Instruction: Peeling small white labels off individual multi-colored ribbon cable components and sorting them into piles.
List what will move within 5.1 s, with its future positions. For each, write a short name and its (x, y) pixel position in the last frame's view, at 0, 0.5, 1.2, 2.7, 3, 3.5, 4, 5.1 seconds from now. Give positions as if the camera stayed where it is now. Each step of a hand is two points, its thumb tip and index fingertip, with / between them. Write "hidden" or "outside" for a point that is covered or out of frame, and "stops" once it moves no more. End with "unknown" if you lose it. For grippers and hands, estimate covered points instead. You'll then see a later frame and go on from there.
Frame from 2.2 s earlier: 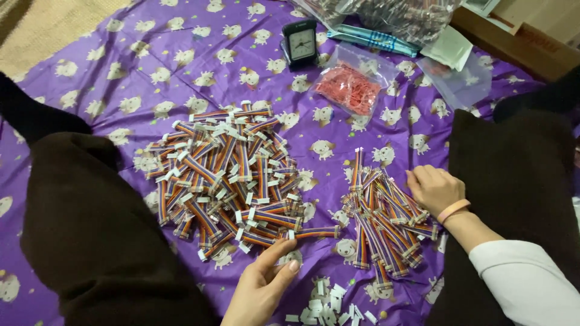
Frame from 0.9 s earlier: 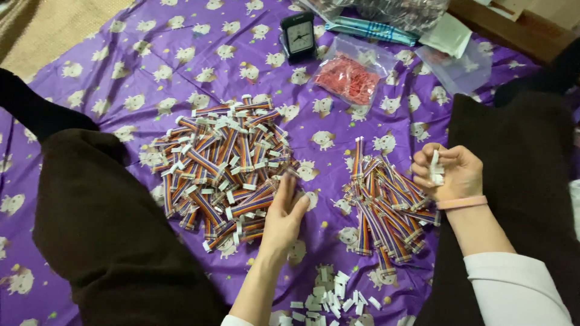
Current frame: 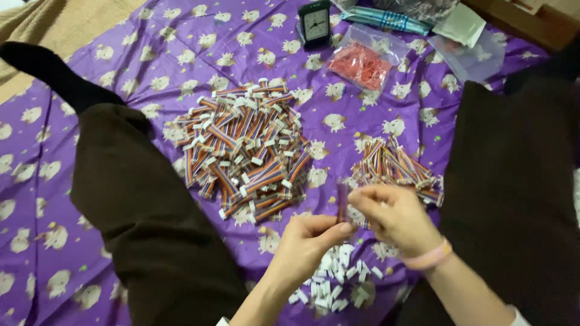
striped ribbon cable: (343, 202) (332, 274) (321, 310) outside outside (324, 302) (327, 318) outside
handful of small white pieces: hidden hidden outside (354, 320) (354, 321) (360, 296) (361, 300) (361, 308)
left hand: (346, 229)/(351, 238) (342, 307)/(351, 291) (314, 280)/(327, 275) (344, 319)/(348, 322) (343, 319)/(348, 321) (327, 295)/(335, 297) (334, 316)/(341, 321) outside
right hand: (355, 198)/(348, 204) (347, 312)/(339, 312) outside (344, 297)/(335, 304) (338, 300)/(332, 303) (359, 283)/(341, 274) (344, 297)/(338, 292) (344, 316)/(332, 307)

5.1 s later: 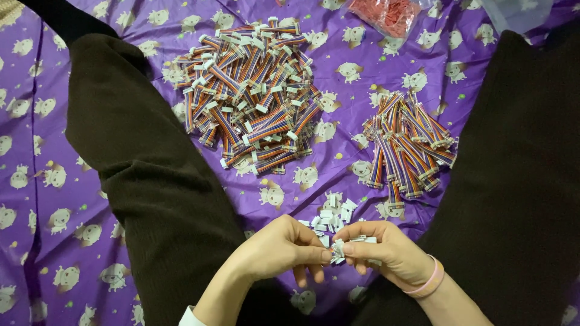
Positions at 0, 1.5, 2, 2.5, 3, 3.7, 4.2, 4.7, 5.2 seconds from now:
striped ribbon cable: (324, 254) (320, 245) (321, 243) (322, 242) (322, 238) (254, 95) stops
striped ribbon cable: (376, 167) (376, 167) (376, 167) (376, 167) (376, 167) (373, 169) (337, 203) (328, 211) (340, 250)
left hand: (330, 257)/(325, 269) (327, 254)/(325, 261) (326, 252)/(325, 262) (323, 250)/(323, 263) (327, 244)/(320, 255) (315, 186)/(321, 176) (338, 208)/(337, 213) (326, 195)/(340, 193) (355, 235)/(360, 240)
right hand: (347, 250)/(336, 242) (340, 250)/(335, 243) (336, 249)/(332, 241) (338, 246)/(332, 241) (339, 245)/(333, 235) (371, 186)/(375, 190) (354, 220)/(366, 247) (331, 238)/(325, 254) (357, 211)/(356, 232)

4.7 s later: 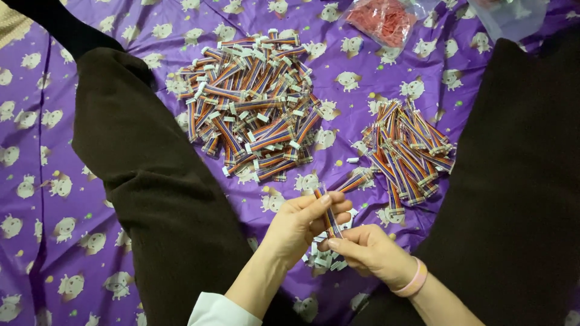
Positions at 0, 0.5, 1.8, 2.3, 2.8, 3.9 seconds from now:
striped ribbon cable: (329, 215) (341, 252) (328, 243) (321, 245) (322, 243) (325, 241)
left hand: (327, 199)/(340, 197) (355, 238)/(361, 243) (339, 239)/(344, 244) (333, 246)/(334, 253) stops
right hand: (333, 242)/(327, 258) (358, 215)/(357, 236) (353, 241)/(334, 225) (356, 236)/(342, 226) stops

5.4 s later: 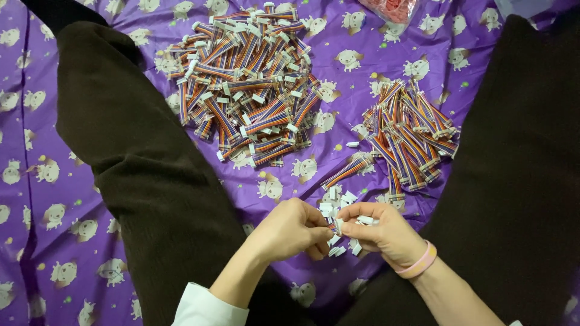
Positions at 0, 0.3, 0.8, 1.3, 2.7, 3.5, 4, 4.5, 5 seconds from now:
striped ribbon cable: (322, 228) (322, 227) (323, 223) (323, 223) (237, 108) stops
striped ribbon cable: (344, 173) (344, 173) (344, 173) (344, 173) (344, 173) (344, 173) (344, 169) (338, 179) (334, 219)
handful of small white pieces: (365, 222) (363, 222) (364, 221) (364, 221) hidden hidden hidden (376, 212) (376, 215)
left hand: (328, 236)/(329, 243) (330, 234)/(328, 243) (327, 230)/(326, 241) (329, 230)/(327, 241) (249, 142)/(247, 127) (315, 181)/(317, 179) (345, 182)/(347, 169) (349, 197)/(359, 193) (351, 203)/(359, 204)
right hand: (344, 230)/(339, 222) (341, 230)/(336, 225) (342, 225)/(335, 218) (341, 225)/(334, 217) (350, 151)/(350, 143) (379, 171)/(377, 170) (363, 189)/(358, 192) (355, 214)/(352, 218) (370, 191)/(355, 189)

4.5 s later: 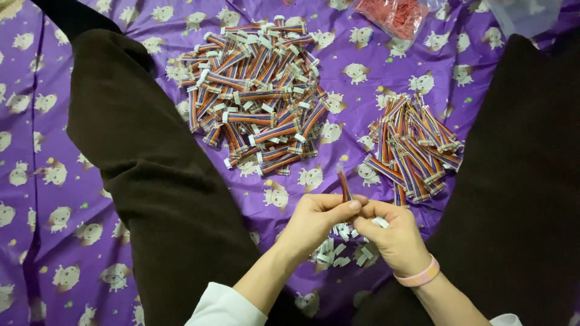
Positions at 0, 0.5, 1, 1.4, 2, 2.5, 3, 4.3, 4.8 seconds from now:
striped ribbon cable: (345, 189) (342, 228) (346, 245) (346, 217) (332, 234) (327, 234) (328, 234) (328, 232) (329, 227)
left hand: (355, 207)/(364, 204) (358, 213)/(364, 214) (362, 229)/(369, 234) (355, 211)/(357, 215) (344, 233)/(348, 237) (340, 232)/(341, 243) (339, 234)/(337, 244) (337, 238)/(336, 245) (335, 230)/(336, 241)
right hand: (359, 224)/(356, 228) (374, 202)/(359, 200) (364, 207)/(350, 216) (370, 195)/(352, 196) (361, 223)/(348, 208) (360, 229)/(349, 219) (358, 228)/(346, 220) (352, 232)/(346, 221) (344, 229)/(342, 219)

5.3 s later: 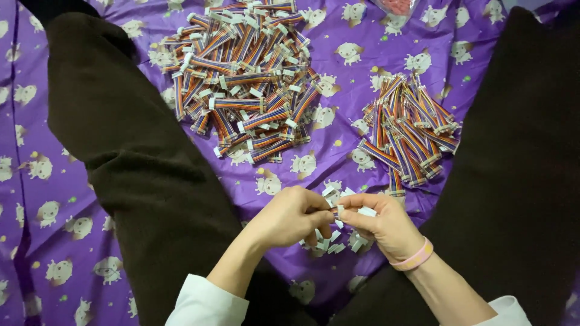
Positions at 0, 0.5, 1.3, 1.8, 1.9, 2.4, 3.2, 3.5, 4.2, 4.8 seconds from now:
striped ribbon cable: (326, 214) (326, 212) (258, 92) stops
striped ribbon cable: (380, 155) (380, 155) (373, 152) (335, 172) (337, 174) (330, 193) (330, 187) (329, 210) (320, 216) (319, 217)
left hand: (329, 219)/(333, 228) (330, 216)/(327, 226) (325, 176)/(327, 171) (349, 188)/(350, 181) (346, 186)/(352, 187) (334, 173)/(343, 171) (335, 186)/(339, 186) (339, 211)/(345, 210) (331, 217)/(333, 221) (329, 217)/(329, 223)
right hand: (342, 215)/(339, 204) (345, 216)/(338, 206) (380, 166)/(382, 160) (346, 202)/(337, 200) (344, 203)/(339, 204) (343, 211)/(341, 213) (359, 192)/(346, 176) (350, 195)/(342, 190) (353, 212)/(345, 201) (348, 214)/(342, 204)

